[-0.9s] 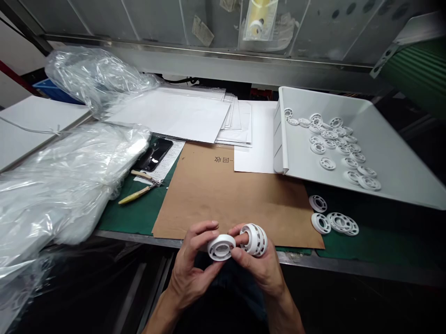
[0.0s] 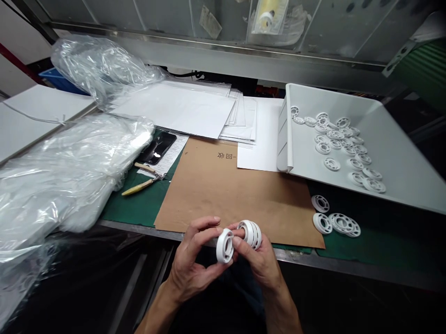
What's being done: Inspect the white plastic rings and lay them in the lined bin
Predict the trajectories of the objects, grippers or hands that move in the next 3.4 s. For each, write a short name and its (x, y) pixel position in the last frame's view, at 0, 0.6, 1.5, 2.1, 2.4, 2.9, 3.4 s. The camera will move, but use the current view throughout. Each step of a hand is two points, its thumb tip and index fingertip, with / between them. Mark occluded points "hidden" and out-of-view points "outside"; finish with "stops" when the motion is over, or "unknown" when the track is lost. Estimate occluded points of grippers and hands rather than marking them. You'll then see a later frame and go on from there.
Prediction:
white plastic ring: (225, 246) (224, 244) (224, 242) (220, 240) (221, 241) (222, 242) (216, 243)
stack of white plastic rings: (251, 235) (248, 235) (248, 234) (244, 238) (264, 239) (258, 237) (245, 240)
left hand: (227, 254)/(222, 234) (223, 251)/(222, 234) (220, 245)/(225, 236) (217, 248)/(217, 236) (221, 249)/(217, 233) (222, 252)/(217, 230) (217, 257)/(210, 236)
right hand: (232, 239)/(224, 238) (230, 238)/(222, 239) (224, 241)/(224, 227) (220, 258)/(223, 226) (241, 236)/(239, 235) (237, 233)/(235, 227) (226, 237)/(221, 237)

